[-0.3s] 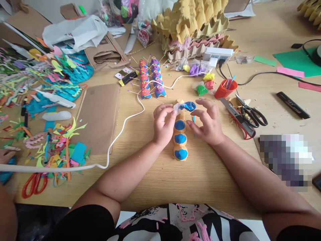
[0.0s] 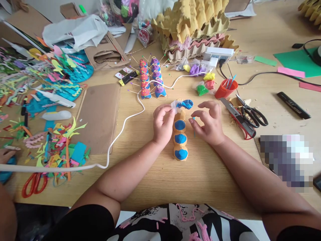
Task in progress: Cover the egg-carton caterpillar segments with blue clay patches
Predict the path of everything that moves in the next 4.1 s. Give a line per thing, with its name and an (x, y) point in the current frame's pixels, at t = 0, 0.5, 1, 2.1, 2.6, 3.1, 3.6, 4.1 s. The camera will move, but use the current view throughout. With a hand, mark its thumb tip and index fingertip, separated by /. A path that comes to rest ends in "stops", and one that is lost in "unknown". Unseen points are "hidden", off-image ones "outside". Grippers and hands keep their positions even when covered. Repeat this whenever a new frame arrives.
small clear bag of blue clay: (184, 105) (180, 103) (179, 104) (190, 114) (187, 113) (189, 115) (193, 113) (193, 113)
left hand: (173, 109)/(173, 110) (170, 107)/(171, 110) (171, 108)/(171, 110) (184, 117)/(182, 117) (180, 113)/(179, 116) (179, 111)/(176, 113) (183, 115)/(182, 116) (180, 113)/(183, 112)
right hand: (190, 118)/(190, 116) (183, 127)/(182, 119) (180, 131)/(180, 123) (189, 118)/(190, 122) (188, 122)/(190, 117) (193, 113)/(189, 112) (192, 110)/(193, 111) (196, 112)/(194, 109)

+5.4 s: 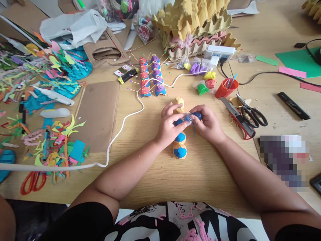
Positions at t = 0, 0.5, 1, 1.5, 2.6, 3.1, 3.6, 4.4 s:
small clear bag of blue clay: (194, 116) (194, 116) (207, 104) (202, 105) (194, 112) (195, 112) (198, 110) (196, 112)
small piece of blue clay: (179, 122) (178, 120) (170, 105) (164, 96) (178, 107) (177, 104) (175, 104) (174, 105)
left hand: (189, 121)/(188, 115) (185, 117)/(184, 116) (169, 104)/(168, 105) (182, 116)/(163, 96) (179, 115)/(178, 105) (175, 117)/(177, 101) (171, 114)/(176, 103) (166, 111)/(174, 103)
right hand: (190, 116)/(189, 115) (195, 110)/(194, 110) (213, 98)/(212, 99) (203, 105)/(207, 96) (192, 114)/(190, 108) (189, 116)/(191, 107) (193, 113)/(196, 104) (190, 116)/(191, 108)

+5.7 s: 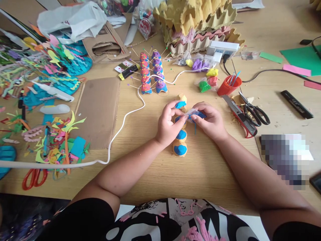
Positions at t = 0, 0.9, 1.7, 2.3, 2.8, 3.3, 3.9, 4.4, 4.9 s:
small clear bag of blue clay: (196, 115) (204, 112) (211, 113) stops
small piece of blue clay: (181, 105) (181, 105) (185, 113) (184, 107) (186, 110) (187, 108) (186, 108) (186, 108) (186, 106)
left hand: (188, 116)/(181, 102) (159, 101)/(176, 102) (168, 107)/(184, 108) (167, 109)/(184, 105) (171, 110)/(186, 108) (171, 107)/(183, 106) (177, 106)/(183, 106) (181, 109)/(184, 105) (177, 104)/(186, 102)
right hand: (190, 117)/(191, 114) (206, 103)/(206, 101) (182, 122)/(190, 118) (177, 112)/(182, 110) (190, 103)/(187, 113) (182, 110)/(187, 111) (189, 107)/(191, 114) (186, 109)/(187, 114) (187, 108)/(188, 115)

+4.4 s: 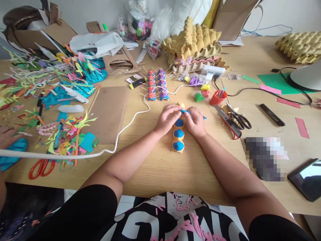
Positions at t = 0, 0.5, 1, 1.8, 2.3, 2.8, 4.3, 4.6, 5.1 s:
left hand: (181, 111)/(183, 110) (177, 108)/(184, 107) (182, 108)/(176, 111) (177, 105)/(174, 109) (178, 106)/(178, 105) (179, 106)/(179, 111) (183, 113)/(183, 113) (181, 111)/(179, 113) (182, 112)/(182, 117)

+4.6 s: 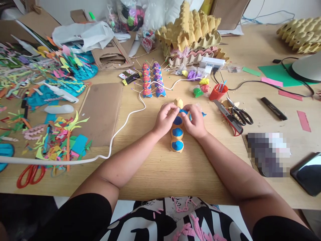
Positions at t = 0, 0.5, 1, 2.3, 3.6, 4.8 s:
right hand: (181, 112)/(182, 113) (185, 109)/(185, 119) (186, 108)/(185, 117) (184, 109)/(184, 116) (186, 107)/(185, 113) (186, 110)/(184, 120)

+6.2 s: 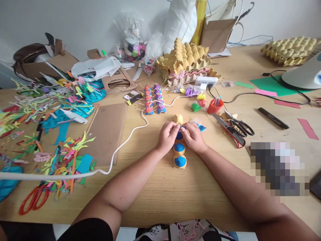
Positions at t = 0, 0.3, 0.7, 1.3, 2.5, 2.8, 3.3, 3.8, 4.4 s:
small piece of blue clay: (181, 128) (182, 127) (181, 128) (181, 127) (187, 120) (187, 121) (186, 121) (182, 123) (181, 125)
left hand: (179, 124)/(176, 131) (179, 125)/(180, 126) (180, 124)/(178, 132) (178, 124)/(178, 129) (151, 114)/(176, 114) (148, 113)/(174, 115) (170, 116)/(171, 123) (179, 123)/(178, 122) (178, 122)/(179, 121)
right hand: (179, 128)/(181, 133) (183, 126)/(186, 135) (178, 128)/(180, 132) (182, 126)/(186, 135) (193, 118)/(190, 125) (192, 119)/(188, 127) (185, 121)/(187, 122) (181, 125)/(181, 121) (178, 127)/(177, 123)

